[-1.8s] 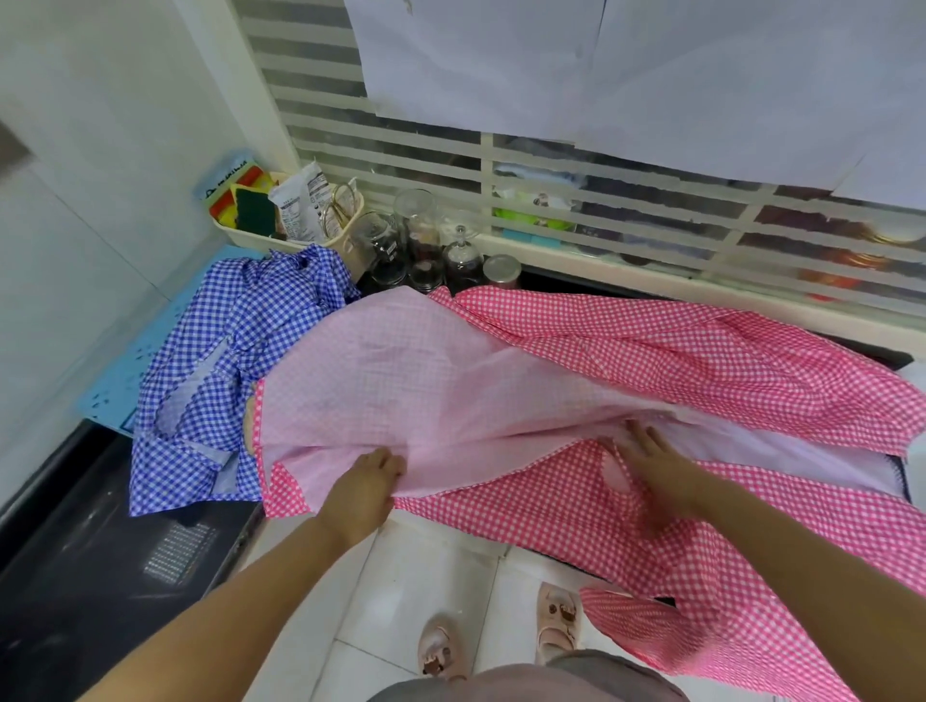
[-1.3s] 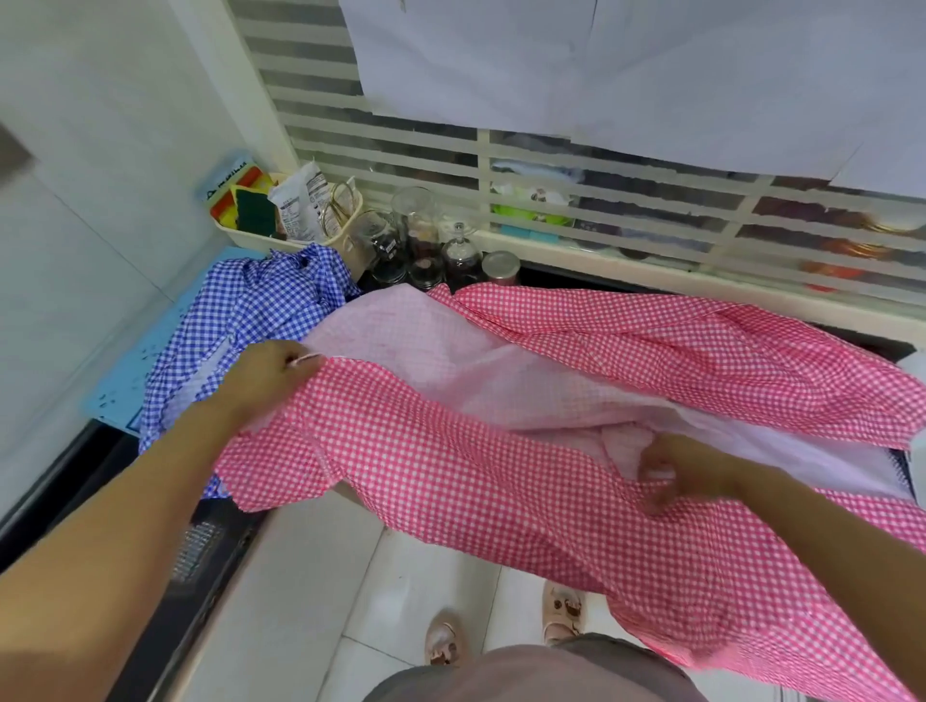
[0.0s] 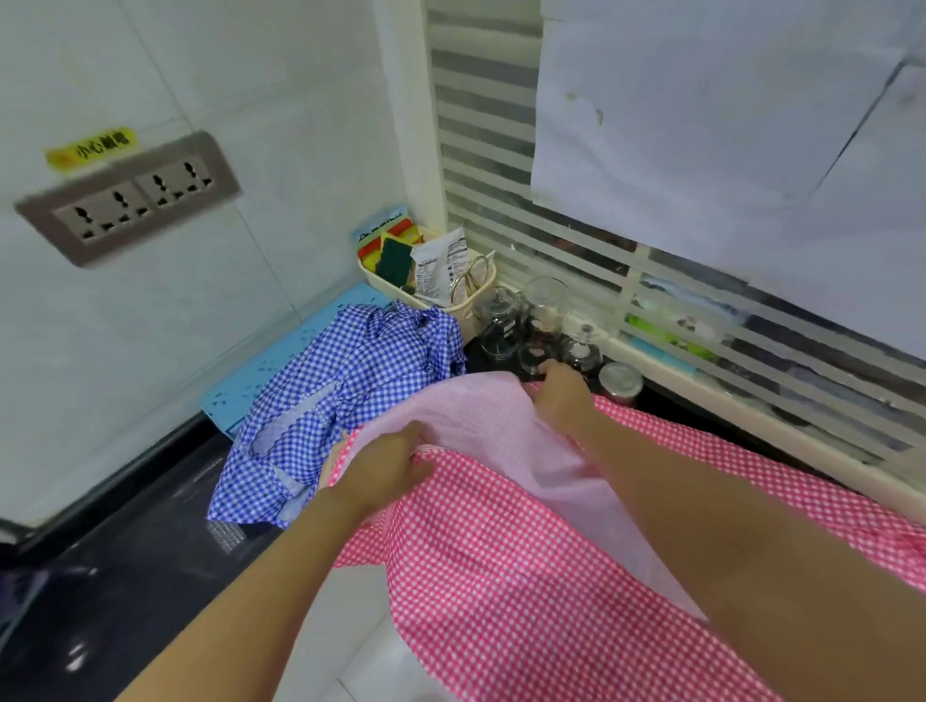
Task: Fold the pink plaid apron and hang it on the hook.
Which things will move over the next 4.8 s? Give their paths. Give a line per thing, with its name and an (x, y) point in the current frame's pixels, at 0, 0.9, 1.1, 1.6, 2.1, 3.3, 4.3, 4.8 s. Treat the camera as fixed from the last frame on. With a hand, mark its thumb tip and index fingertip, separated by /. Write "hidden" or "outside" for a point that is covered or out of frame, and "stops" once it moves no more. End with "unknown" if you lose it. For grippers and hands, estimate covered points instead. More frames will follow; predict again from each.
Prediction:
pink plaid apron: (564, 557) (594, 567) (580, 564) (566, 550) (553, 502) (576, 514) (534, 518) (540, 521)
left hand: (434, 458)/(435, 444) (405, 478)/(412, 440) (405, 489)/(423, 463) (381, 502)/(398, 489) (393, 424)/(402, 430) (333, 381)/(308, 402) (406, 459)/(416, 409) (403, 422)/(394, 385)
right hand: (525, 385)/(538, 381) (543, 515)/(551, 520) (472, 415)/(501, 438) (476, 331)/(480, 331) (460, 261)/(468, 223) (436, 445)/(448, 419) (447, 381)/(434, 372) (490, 396)/(498, 397)

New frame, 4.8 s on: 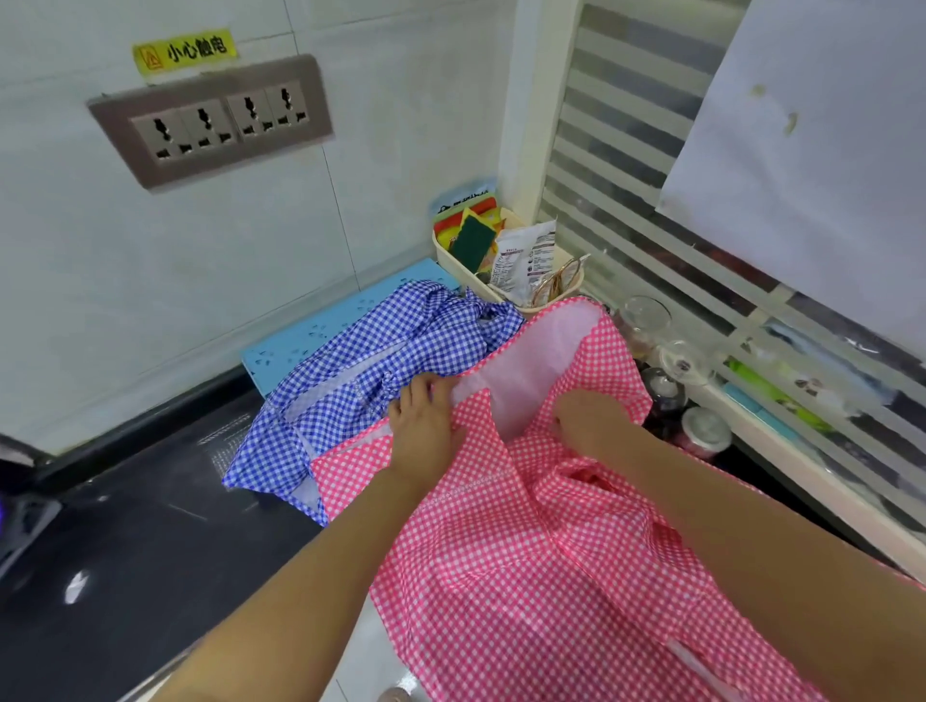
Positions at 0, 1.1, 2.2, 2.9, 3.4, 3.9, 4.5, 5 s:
pink plaid apron: (593, 572) (599, 554) (562, 523) (574, 524) (573, 485) (580, 544) (632, 616) (630, 626)
left hand: (457, 426)/(454, 383) (402, 371)/(405, 379) (413, 363)/(405, 339) (415, 360)/(405, 375) (385, 344)/(361, 352) (381, 372)/(362, 368) (460, 458)/(409, 396) (494, 453)/(466, 396)
right hand: (557, 416)/(563, 418) (536, 413)/(530, 409) (434, 344)/(426, 342) (522, 331)/(504, 310) (487, 207)/(500, 213) (504, 372)/(495, 372) outside outside

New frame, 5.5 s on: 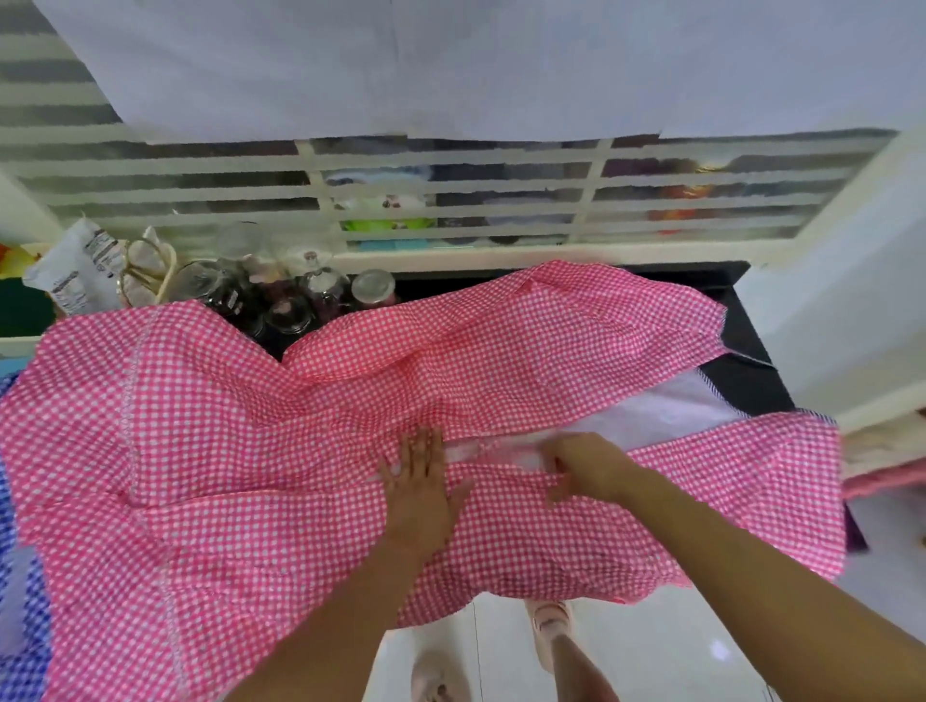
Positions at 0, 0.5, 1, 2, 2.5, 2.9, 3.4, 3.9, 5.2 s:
pink plaid apron: (434, 412) (463, 428) (486, 421) (497, 429) (511, 439) (523, 456) (555, 457) (673, 514) (495, 429)
left hand: (468, 480)/(426, 428) (450, 459)/(429, 442) (486, 460)/(439, 412) (642, 527)/(599, 438) (627, 509)/(631, 449) (763, 660)/(777, 639) (753, 574)/(734, 582) (812, 517)/(807, 525) (460, 334)/(435, 300)
right hand: (548, 496)/(545, 463) (632, 455)/(632, 441) (615, 417)/(618, 410) (685, 605)/(694, 589) (739, 663)/(718, 675) (765, 629)/(747, 609) outside outside (606, 383)/(606, 354)

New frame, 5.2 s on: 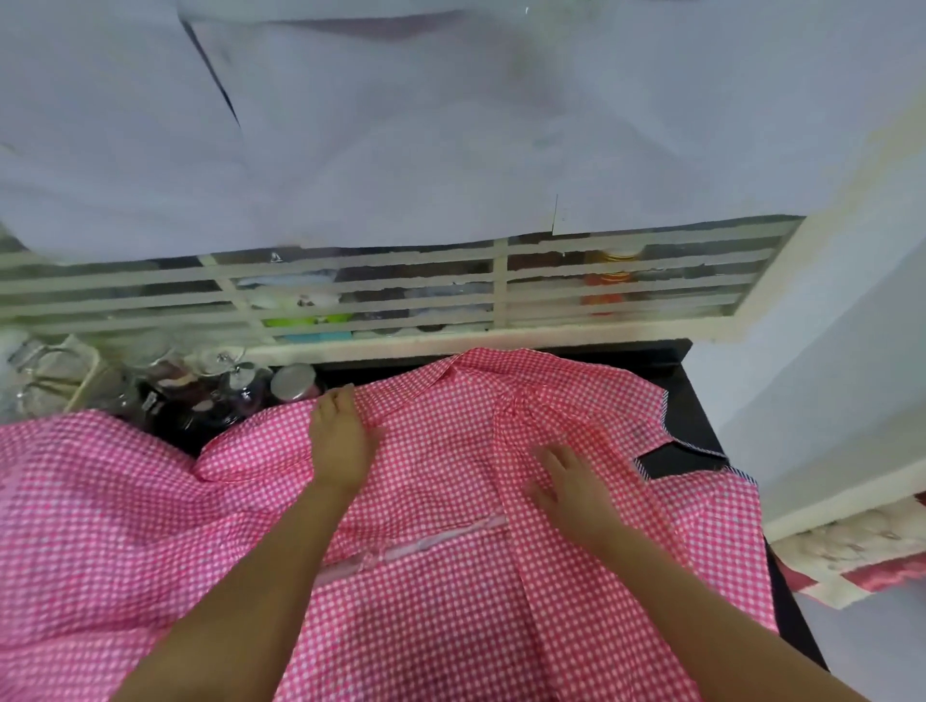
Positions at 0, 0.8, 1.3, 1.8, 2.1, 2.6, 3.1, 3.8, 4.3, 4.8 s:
pink plaid apron: (405, 536) (379, 550) (447, 576) (460, 586) (467, 583) (457, 573) (450, 557) (445, 524) (420, 531) (388, 546)
left hand: (375, 430)/(350, 394) (471, 256)/(453, 298) (599, 418)/(628, 438) (573, 450)/(588, 464) (535, 441)/(530, 479) (523, 467)/(492, 450) (501, 407)/(500, 418) (491, 424)/(475, 417) (574, 552)/(538, 478) (554, 564)/(504, 485)
right hand: (528, 481)/(532, 445) (522, 492)/(525, 463) (671, 467)/(601, 464) (614, 517)/(615, 484) (655, 522)/(638, 543) (664, 630)/(661, 605) (595, 452)/(598, 462) (589, 315)/(591, 350) (640, 614)/(686, 556) (702, 660)/(805, 652)

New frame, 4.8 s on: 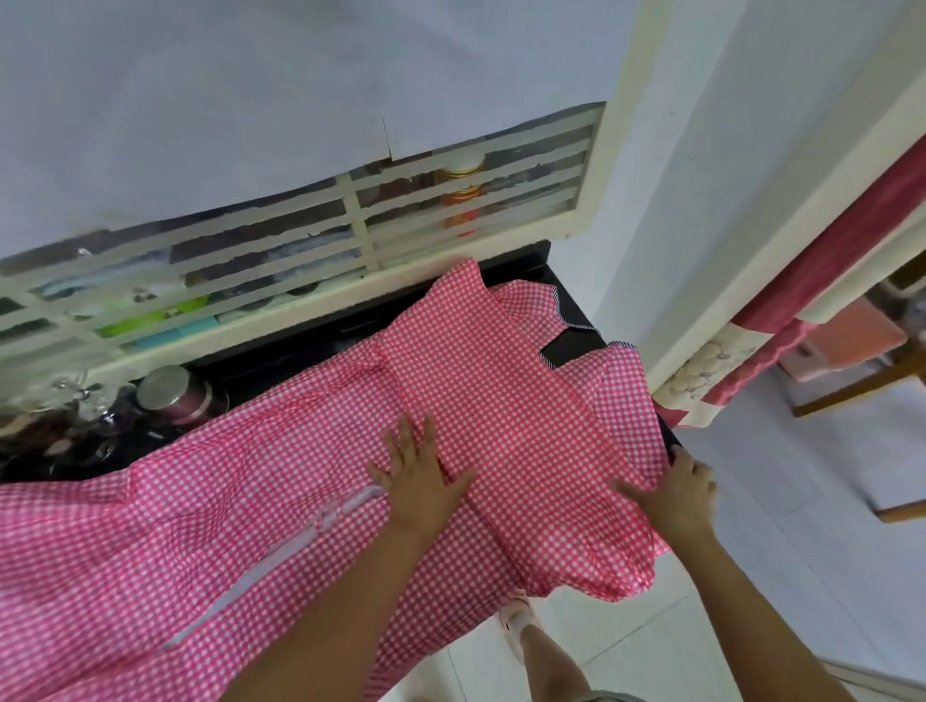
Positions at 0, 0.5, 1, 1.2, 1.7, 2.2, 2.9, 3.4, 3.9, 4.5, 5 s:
pink plaid apron: (326, 507) (335, 487) (406, 415) (416, 409) (433, 372) (357, 478) (383, 495) (361, 509) (346, 524) (338, 533) (467, 527)
left hand: (480, 463)/(420, 414) (478, 456)/(414, 407) (543, 386)/(493, 344) (566, 393)/(526, 339) (482, 440)/(440, 379) (327, 506)/(280, 460) (82, 672)/outside outside outside outside (425, 342)/(407, 341)
right hand: (608, 489)/(675, 454) (537, 424)/(560, 394) (621, 372)/(641, 356) (656, 374)/(675, 358) (661, 372)/(676, 354) (587, 410)/(632, 388) (429, 534)/(465, 461) (427, 535)/(461, 463) (429, 539)/(457, 463) (421, 541)/(459, 457) (550, 419)/(544, 419)

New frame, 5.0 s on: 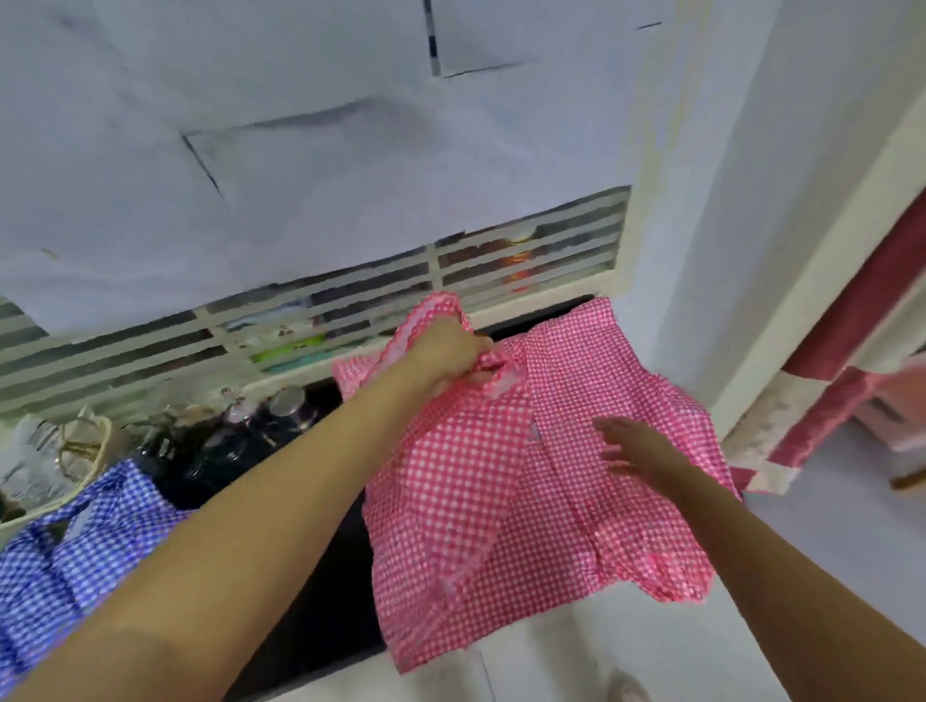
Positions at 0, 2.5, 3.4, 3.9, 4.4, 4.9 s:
pink plaid apron: (521, 485) (564, 415) (549, 415) (554, 426) (560, 439) (572, 443)
left hand: (493, 343)/(480, 343) (620, 323)/(608, 322) (640, 443)/(603, 401) (506, 487)/(460, 458) (484, 563)/(475, 586) (513, 591)/(513, 593)
right hand: (594, 425)/(591, 430) (696, 441)/(689, 446) (726, 487)/(739, 461) (650, 497)/(656, 476) (646, 569)/(591, 523) (614, 665)/(590, 539)

